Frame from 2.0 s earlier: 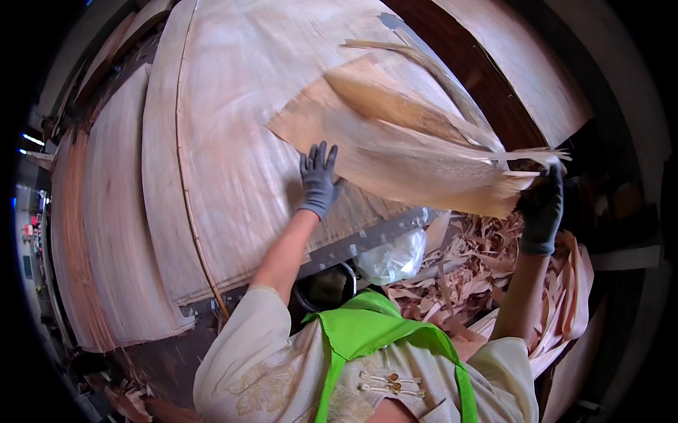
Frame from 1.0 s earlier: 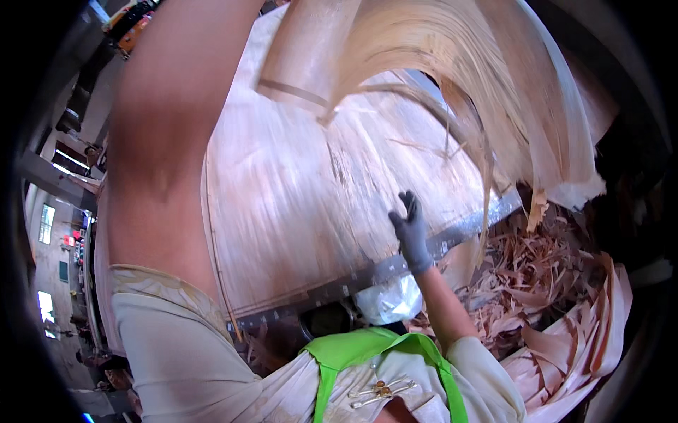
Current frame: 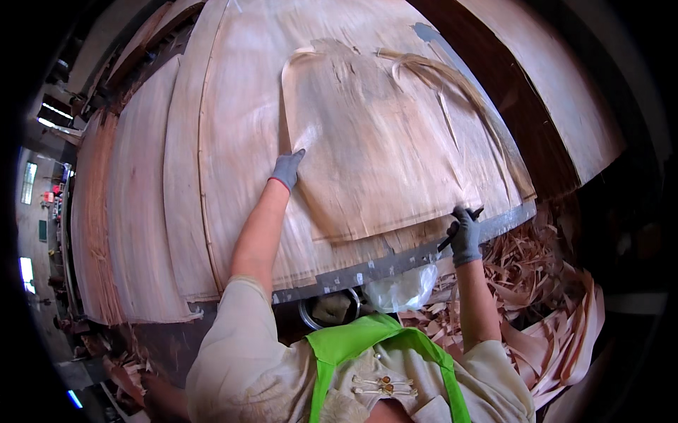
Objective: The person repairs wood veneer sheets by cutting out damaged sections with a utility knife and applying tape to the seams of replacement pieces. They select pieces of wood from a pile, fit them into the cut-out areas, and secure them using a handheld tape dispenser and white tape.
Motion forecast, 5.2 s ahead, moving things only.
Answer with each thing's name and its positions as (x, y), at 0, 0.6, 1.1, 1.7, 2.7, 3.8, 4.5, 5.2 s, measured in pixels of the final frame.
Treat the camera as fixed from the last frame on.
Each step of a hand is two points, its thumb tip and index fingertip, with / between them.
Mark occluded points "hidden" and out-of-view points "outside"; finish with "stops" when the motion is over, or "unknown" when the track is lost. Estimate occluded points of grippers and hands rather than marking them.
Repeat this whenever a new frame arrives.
utility knife: (460, 228) (460, 219) (452, 233) (454, 232) (365, 141) (390, 157) (492, 313) (352, 129)
ragged tan veneer piece: (376, 148) (371, 158) (353, 181) (357, 198) (352, 166) stops
left hand: (303, 152)/(302, 152) (280, 141)/(282, 139) (275, 193)/(268, 188) (294, 220)/(278, 201) (334, 123)/(333, 117) (372, 145)/(377, 124) (372, 148)/(380, 129) (339, 129)/(339, 114)
right hand: (459, 207)/(458, 211) (453, 199)/(453, 199) (440, 231)/(437, 233) (444, 233)/(445, 232) (366, 150)/(372, 151) (397, 167)/(404, 168) (489, 314)/(495, 301) (346, 134)/(353, 139)

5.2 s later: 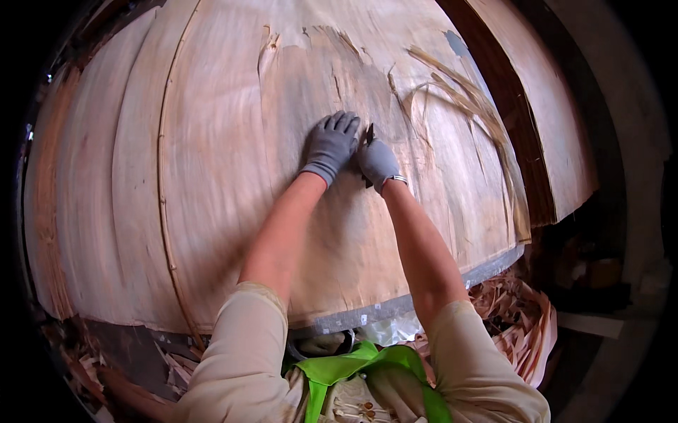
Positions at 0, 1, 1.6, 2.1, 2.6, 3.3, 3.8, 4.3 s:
utility knife: (370, 141) (365, 179) (384, 328) (389, 243) (380, 249) (383, 247) (385, 247) (374, 233)
torn veneer offcut: hidden hidden hidden hidden hidden (305, 78) (288, 100) (129, 384)
left hand: (353, 138)/(356, 119) (363, 157)/(375, 147) (368, 164)/(372, 150) (367, 165)/(376, 152) (419, 142)/(418, 143) (287, 107)/(283, 103) (255, 42)/(250, 31) (129, 341)/(128, 328)
right hand: (362, 147)/(366, 152) (366, 197)/(372, 196) (387, 345)/(392, 336) (396, 250)/(401, 244) (392, 250)/(395, 244) (395, 249)/(398, 243) (395, 250)/(399, 244) (389, 237)/(393, 234)

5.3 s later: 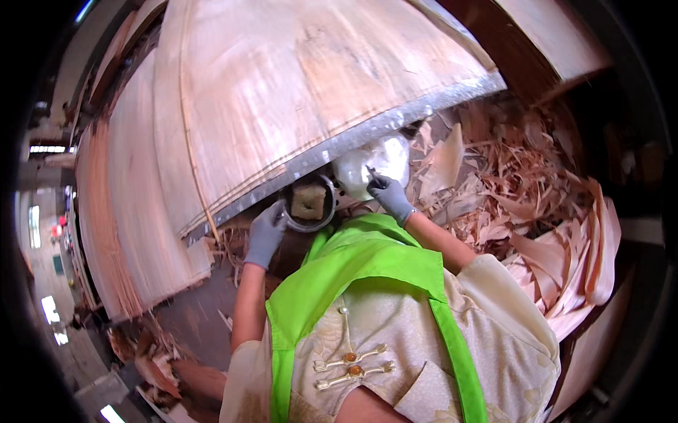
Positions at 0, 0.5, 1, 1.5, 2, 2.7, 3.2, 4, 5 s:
utility knife: (375, 177) (480, 225) (485, 222) (439, 195) (359, 149) (325, 196) (269, 254) (430, 188) (401, 84)
white tape strip: hidden (431, 223) (409, 217) (388, 211) (311, 200) (297, 217) (267, 273) (397, 165) (398, 99)
left hand: (285, 219)/(282, 204) (386, 210)/(386, 204) (447, 185)/(453, 178) (351, 220)/(351, 218) (302, 213)/(297, 212) (275, 240)/(272, 242) (267, 274)/(259, 273) (365, 234)/(367, 222) (394, 117)/(386, 100)
right hand: (369, 189)/(369, 184) (474, 243)/(473, 240) (482, 222)/(483, 224) (432, 201)/(434, 194) (351, 145)/(350, 154) (316, 199)/(317, 194) (280, 258)/(263, 253) (416, 170)/(411, 170) (402, 97)/(401, 100)

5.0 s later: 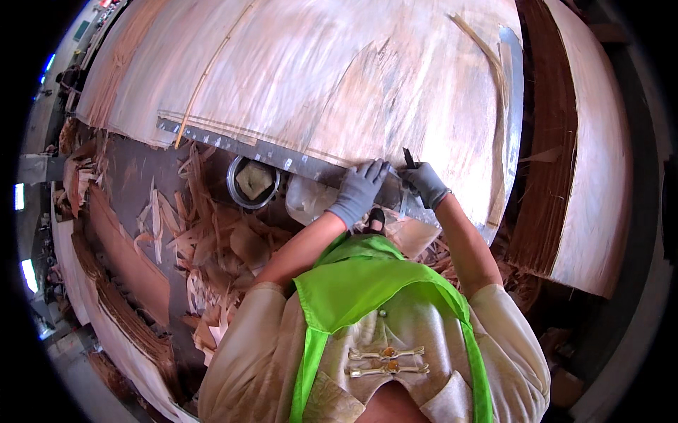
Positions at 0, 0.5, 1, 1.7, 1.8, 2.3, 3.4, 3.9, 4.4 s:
utility knife: (410, 162) (403, 196) (326, 128) (349, 82) (359, 82) (385, 82) (406, 78) (412, 123) (406, 119)
white tape strip: (393, 171) (387, 186) (311, 141) (334, 95) (346, 89) hidden (399, 86) (392, 111) (375, 112)
left hand: (372, 183)/(381, 165) (380, 182)/(392, 169) (308, 163)/(310, 138) (322, 120)/(324, 102) (330, 113)/(331, 94) (335, 108)/(342, 95) (380, 100)/(386, 85) (372, 102)/(380, 84) (327, 118)/(326, 97)
right hand: (399, 172)/(397, 173) (394, 202)/(393, 206) (322, 140)/(327, 145) (343, 95)/(347, 100) (343, 96)/(349, 101) (376, 87)/(375, 92) (396, 87)/(398, 91) (396, 117)/(395, 120) (404, 124)/(413, 121)

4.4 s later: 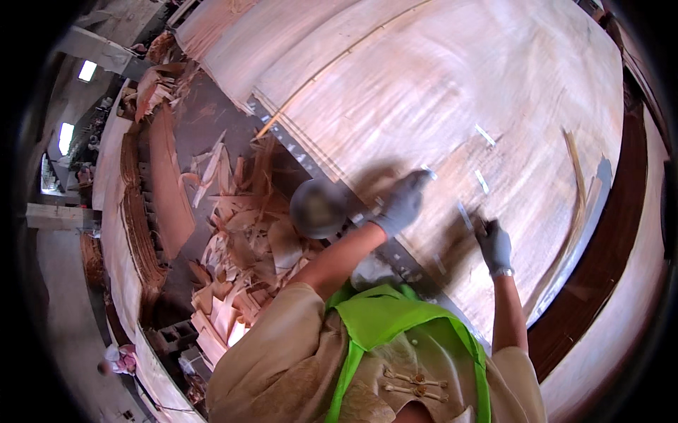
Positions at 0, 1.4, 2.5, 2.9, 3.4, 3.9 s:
utility knife: (482, 224) (379, 344) (495, 336) (490, 345) (465, 384) (423, 395)
long narrow veneer strip: (578, 201) (578, 201) (578, 201) (578, 201) (578, 201) (597, 203)
large pale veneer sheet: (434, 95) (493, 118) (523, 142) (553, 153) (536, 160) (552, 155)
left hand: (414, 193)/(424, 173) (306, 113)/(306, 120) (454, 184)/(456, 173) (557, 244)/(553, 225) (568, 234)/(567, 221) (592, 226)/(594, 217)
right hand: (478, 229)/(487, 229) (374, 340)/(377, 342) (487, 339)/(495, 333) (483, 348)/(492, 341) (464, 383)/(468, 380) (422, 391)/(424, 389)

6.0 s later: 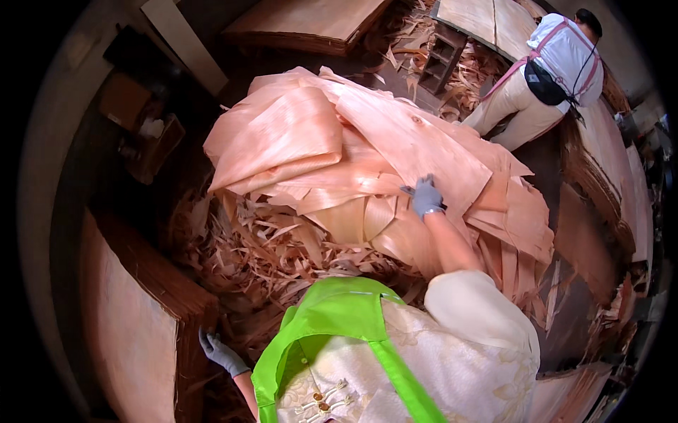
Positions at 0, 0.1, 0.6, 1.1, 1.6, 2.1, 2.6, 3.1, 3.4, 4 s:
utility knife: (409, 190) (419, 190) (453, 161) (463, 129) (276, 235) (292, 206) (264, 244) (177, 330) (147, 362) outside
pink veneer piece with a knot: (418, 143) (420, 144) (428, 137) (429, 111) (296, 156) (156, 176) (104, 297) (160, 411) outside outside
left hand: (208, 336)/(200, 328) (212, 319)/(205, 310) (315, 207)/(309, 199) (317, 199)/(318, 195) (247, 165)/(247, 148) (93, 212)/(87, 186) (103, 361)/(99, 354) outside outside outside
right hand: (416, 193)/(419, 180) (424, 194)/(428, 186) (446, 171)/(449, 173) (448, 133)/(448, 127) (275, 234)/(263, 211) (289, 209)/(288, 203) (261, 248)/(262, 249) (150, 310)/(155, 317) (139, 365)/(142, 364) outside

